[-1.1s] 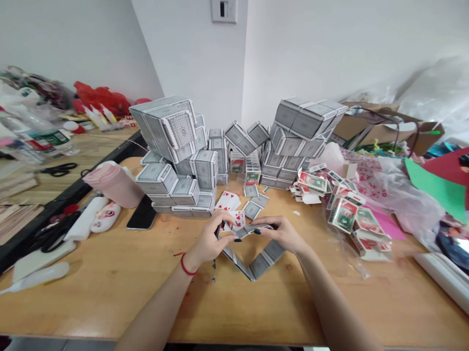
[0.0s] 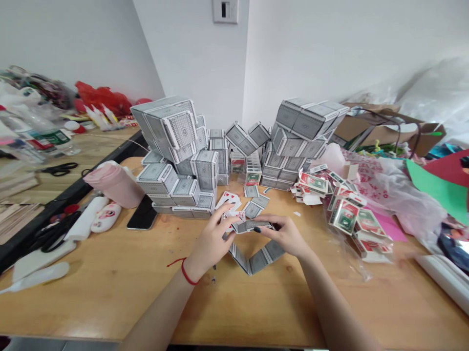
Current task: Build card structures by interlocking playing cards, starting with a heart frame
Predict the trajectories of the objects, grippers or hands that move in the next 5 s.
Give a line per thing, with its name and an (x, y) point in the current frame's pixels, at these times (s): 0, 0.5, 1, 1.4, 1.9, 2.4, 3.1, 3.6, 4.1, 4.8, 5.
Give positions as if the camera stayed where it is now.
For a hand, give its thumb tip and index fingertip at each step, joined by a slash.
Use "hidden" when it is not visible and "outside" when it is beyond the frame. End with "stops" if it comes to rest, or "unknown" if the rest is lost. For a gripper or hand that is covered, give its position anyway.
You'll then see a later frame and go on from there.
heart-shaped playing card frame: (254, 247) (253, 244) (253, 243) (252, 242) (252, 243) (255, 254) (255, 251) (251, 257) stops
left hand: (232, 231)/(241, 223) (228, 232)/(238, 229) (228, 233)/(238, 233) (228, 232)/(237, 233) (227, 230)/(239, 230) (240, 234)/(243, 239) (241, 235)/(242, 240) (237, 232)/(240, 237) (238, 230)/(240, 234) (240, 229)/(239, 232) (242, 233)/(240, 237)
right hand: (258, 230)/(253, 221) (257, 236)/(252, 223) (258, 239)/(252, 222) (257, 239)/(252, 222) (256, 234)/(251, 221) (260, 228)/(253, 228) (262, 227)/(256, 229) (257, 236)/(247, 237) (252, 237)/(249, 241) (252, 229)/(254, 238) (252, 230)/(256, 238)

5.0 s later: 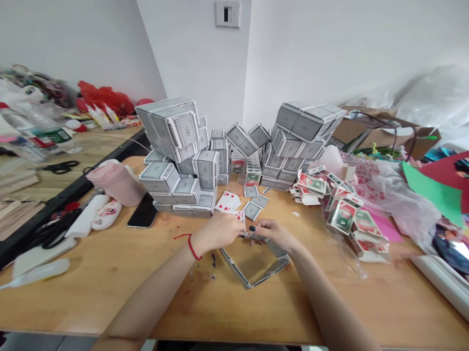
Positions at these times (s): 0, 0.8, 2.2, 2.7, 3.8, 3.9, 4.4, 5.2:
heart-shaped playing card frame: (251, 256) (251, 257) (243, 219) stops
left hand: (241, 232)/(240, 236) (240, 229)/(242, 235) (239, 229)/(246, 204) (237, 227)/(238, 202) (238, 223)/(233, 205) (239, 223)/(233, 206) (239, 225)/(234, 201) (240, 226)/(236, 204)
right hand: (252, 228)/(255, 237) (251, 233)/(254, 238) (249, 230)/(243, 203) (251, 231)/(246, 205) (250, 224)/(246, 200) stops

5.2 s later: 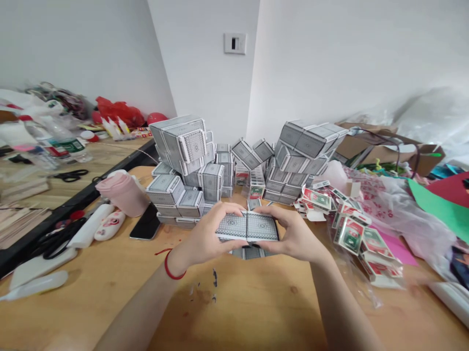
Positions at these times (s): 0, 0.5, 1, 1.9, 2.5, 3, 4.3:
heart-shaped playing card frame: (248, 232) (252, 241) (253, 243) (251, 242) (251, 243) (252, 248) (250, 244)
left hand: (246, 244)/(242, 220) (244, 250)/(240, 242) (248, 249)/(242, 243) (228, 222)/(237, 203) (238, 232)/(240, 220) (247, 240)/(245, 233) (231, 222)/(238, 217)
right hand: (260, 245)/(255, 214) (262, 253)/(253, 224) (259, 252)/(250, 227) (264, 217)/(252, 213) (261, 226)/(257, 228) (255, 225)/(251, 227) (262, 220)/(259, 221)

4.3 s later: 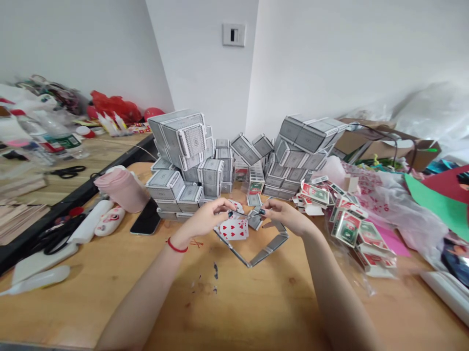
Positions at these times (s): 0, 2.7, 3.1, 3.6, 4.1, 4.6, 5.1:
heart-shaped playing card frame: (250, 237) (249, 260) (251, 258) (251, 258) (254, 255) (258, 251) (257, 252)
face-up red-suit playing cards: (234, 229) (241, 230) (241, 215) (230, 207) (235, 208) stops
left hand: (231, 216)/(238, 211) (237, 232)/(247, 221) (237, 212)/(239, 210) (253, 225)/(257, 212) (251, 218)/(253, 207) (238, 222)/(246, 224) (236, 221)/(245, 229)
right hand: (262, 214)/(259, 215) (284, 223)/(264, 231) (285, 222)/(266, 229) (284, 222)/(265, 228) (287, 220)/(270, 226) (286, 223)/(272, 226) (279, 224)/(265, 227)

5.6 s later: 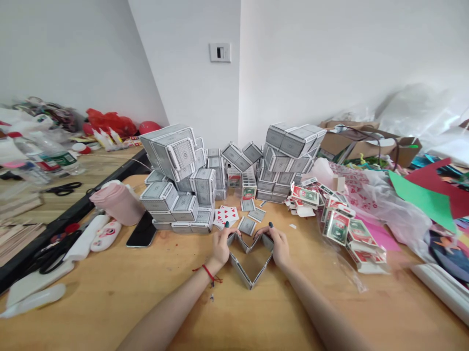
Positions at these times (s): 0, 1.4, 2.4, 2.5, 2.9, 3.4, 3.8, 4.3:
heart-shaped playing card frame: (251, 257) (250, 260) (247, 266) (247, 266) (247, 265) (247, 266) (247, 262) (249, 270)
left hand: (229, 228)/(242, 236) (224, 228)/(243, 240) (225, 228)/(240, 243) (224, 227)/(240, 243) (223, 227)/(240, 242) (223, 226)/(239, 241) (221, 227)/(240, 235) (235, 231)/(238, 227)
right hand: (270, 227)/(258, 235) (275, 227)/(258, 236) (269, 229)/(256, 242) (270, 228)/(256, 241) (272, 227)/(257, 240) (273, 228)/(256, 239) (277, 226)/(260, 232) (261, 221)/(261, 221)

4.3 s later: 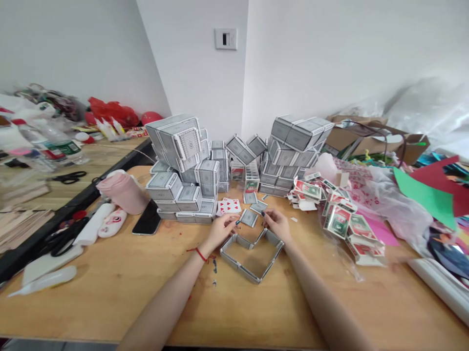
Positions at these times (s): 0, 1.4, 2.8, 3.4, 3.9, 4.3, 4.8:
folded gray-backed card piece: (249, 218) (240, 218) (242, 219) (242, 221) (242, 222) (241, 224) (241, 215)
folded gray-backed card piece: (259, 208) (256, 210) (254, 211) (256, 213) (254, 214) (254, 216) (257, 212)
left hand: (237, 222)/(240, 218) (236, 214)/(237, 208) (237, 215)/(241, 210) (237, 215)/(244, 212) (236, 216)/(244, 213) (237, 217)/(244, 215) (236, 213)/(237, 206)
right hand: (263, 214)/(262, 213) (258, 212)/(258, 210) (257, 213)/(257, 213) (256, 214)/(255, 212) (255, 215)/(252, 208) (254, 217)/(252, 208) (256, 215)/(258, 200)

